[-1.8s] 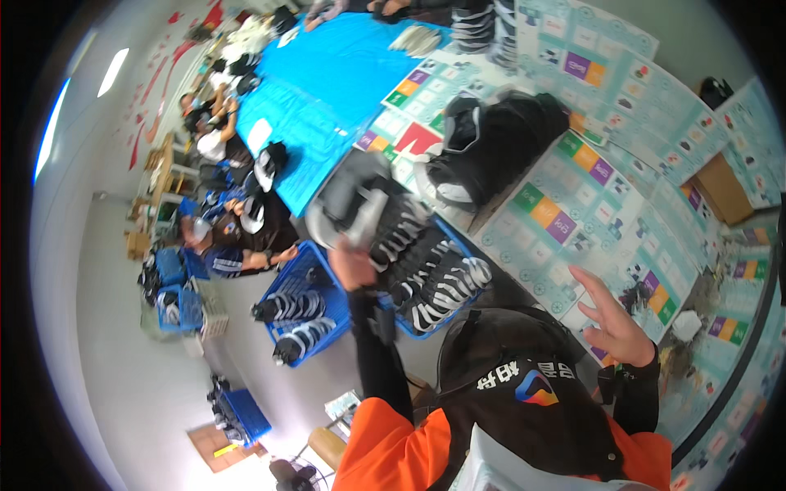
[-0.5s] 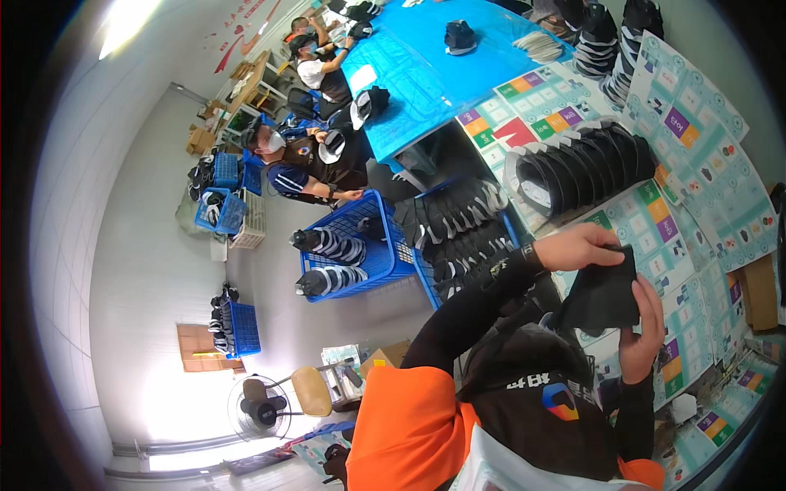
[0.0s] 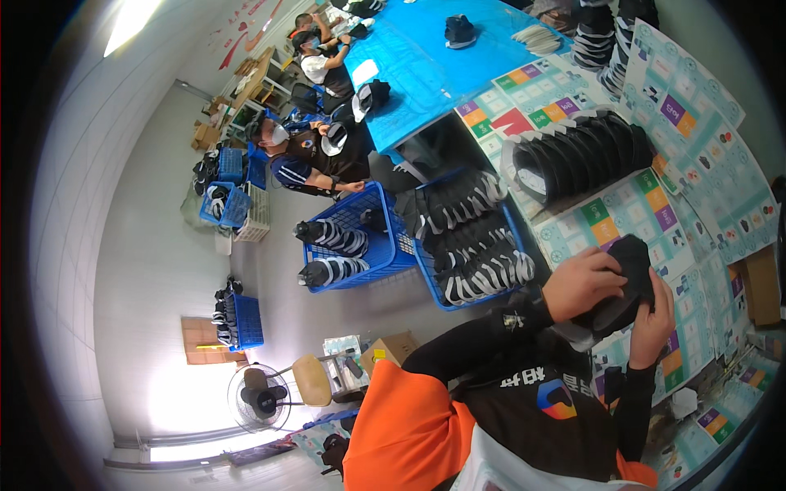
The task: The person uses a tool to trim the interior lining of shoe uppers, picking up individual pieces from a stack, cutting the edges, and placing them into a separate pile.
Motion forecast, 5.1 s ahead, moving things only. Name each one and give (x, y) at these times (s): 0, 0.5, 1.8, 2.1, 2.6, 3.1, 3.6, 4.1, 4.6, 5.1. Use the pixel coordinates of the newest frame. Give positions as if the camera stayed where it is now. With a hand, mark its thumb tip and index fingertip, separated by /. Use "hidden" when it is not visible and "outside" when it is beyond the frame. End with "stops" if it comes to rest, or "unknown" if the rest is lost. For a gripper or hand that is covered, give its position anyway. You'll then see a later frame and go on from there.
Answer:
black shoe upper with white edge: (612, 292) (609, 291) (642, 291) (637, 296) (638, 298) (635, 298) (632, 291) (634, 296) (642, 302) (644, 298)
black and red air tool with hoses: hidden hidden (652, 346) (652, 350) (634, 327) stops
left hand: (616, 292)/(618, 282) (616, 265)/(610, 265) (647, 277)/(647, 270) (644, 283)/(643, 274) (647, 288)/(646, 279) (639, 287)/(643, 278) (629, 282)/(632, 273) (643, 284)/(639, 276) (647, 294)/(647, 286) (647, 291)/(647, 282)
right hand: (651, 299)/(654, 271) (644, 295)/(645, 296) (637, 361)/(654, 358) (637, 354)/(650, 352) (620, 336)/(620, 331) (618, 335)/(618, 332) (614, 332)/(613, 330) (615, 335)/(614, 331) (619, 343)/(622, 340) (617, 343)/(619, 337)

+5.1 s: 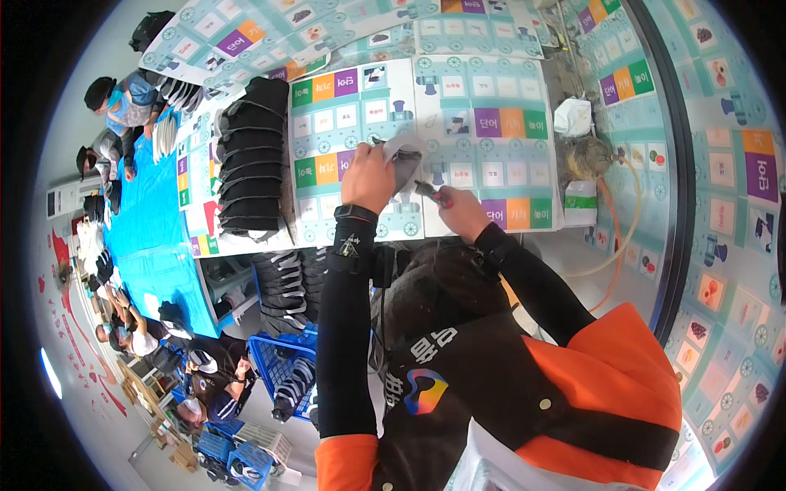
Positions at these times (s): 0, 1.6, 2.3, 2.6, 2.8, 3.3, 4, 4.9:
black shoe upper with white edge: (400, 162) (253, 236) (265, 258) (247, 245) (256, 220) (252, 225) stops
black shoe upper with white edge: hidden hidden (262, 290) (251, 315) (249, 343) (269, 289) (304, 282) (322, 267)
black and red air tool with hoses: (430, 191) (480, 149) stops
left hand: (389, 161)/(380, 155) (255, 259)/(259, 260) (282, 279)/(285, 283) (265, 332)/(263, 325) (266, 347)/(267, 339) (275, 290)/(282, 287) (287, 292)/(277, 284) (293, 278)/(283, 265)
right hand: (444, 205)/(441, 198) (298, 258)/(282, 248) (287, 273)/(255, 227) (270, 252)/(237, 225) (286, 218)/(258, 201) (289, 269)/(247, 262) (316, 235)/(280, 230) (325, 238)/(296, 221)

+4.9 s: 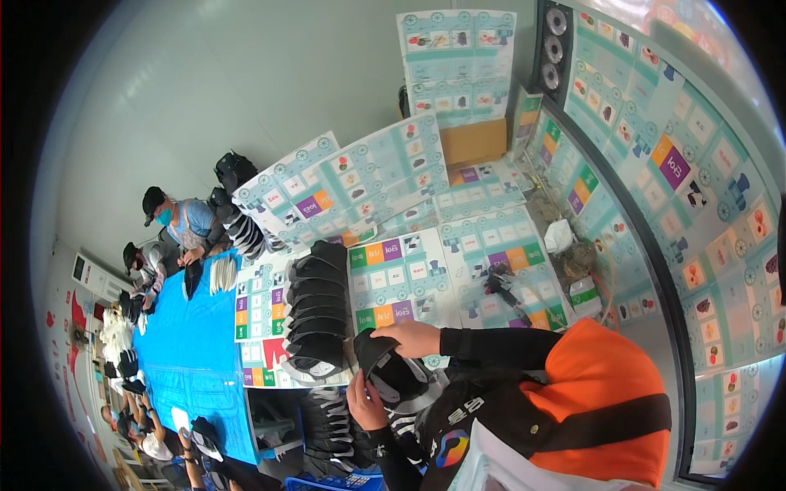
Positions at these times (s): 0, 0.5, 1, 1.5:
left hand: (369, 382)/(362, 371) (354, 371)/(353, 368) (360, 375)/(363, 374) (352, 374)/(358, 370)
right hand: (399, 347)/(377, 335) (391, 352)/(389, 342) (391, 355)/(394, 352) (386, 362)/(376, 349)

